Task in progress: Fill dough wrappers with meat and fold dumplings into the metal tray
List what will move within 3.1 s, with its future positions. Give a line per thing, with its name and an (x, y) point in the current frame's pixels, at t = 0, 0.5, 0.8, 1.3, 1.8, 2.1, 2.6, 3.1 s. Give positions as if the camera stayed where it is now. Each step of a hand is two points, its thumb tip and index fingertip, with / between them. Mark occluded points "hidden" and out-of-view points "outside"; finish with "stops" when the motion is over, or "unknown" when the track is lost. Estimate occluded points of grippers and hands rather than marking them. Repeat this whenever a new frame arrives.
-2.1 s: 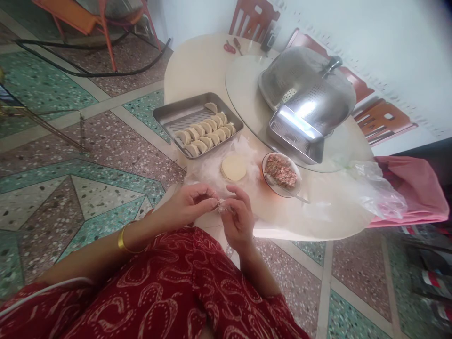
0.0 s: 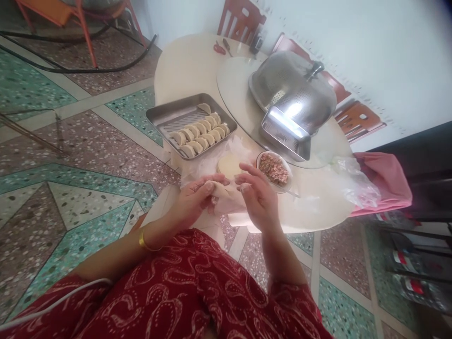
meat-filled dumpling: (223, 192) (219, 200) (220, 204) (216, 200) (218, 201) (216, 199) (219, 200) (224, 201)
left hand: (216, 182)/(225, 179) (215, 202)/(219, 196) (222, 206)/(221, 206) (221, 203)/(218, 196) (223, 204)/(222, 202) (222, 202)/(219, 199) (223, 199)/(222, 198) (225, 201)/(223, 200)
right hand: (242, 186)/(233, 179) (234, 204)/(231, 199) (235, 200)/(230, 200) (227, 198)/(225, 198) (226, 197)/(227, 199) (226, 197)/(222, 199) (241, 200)/(239, 196) (238, 202)/(235, 206)

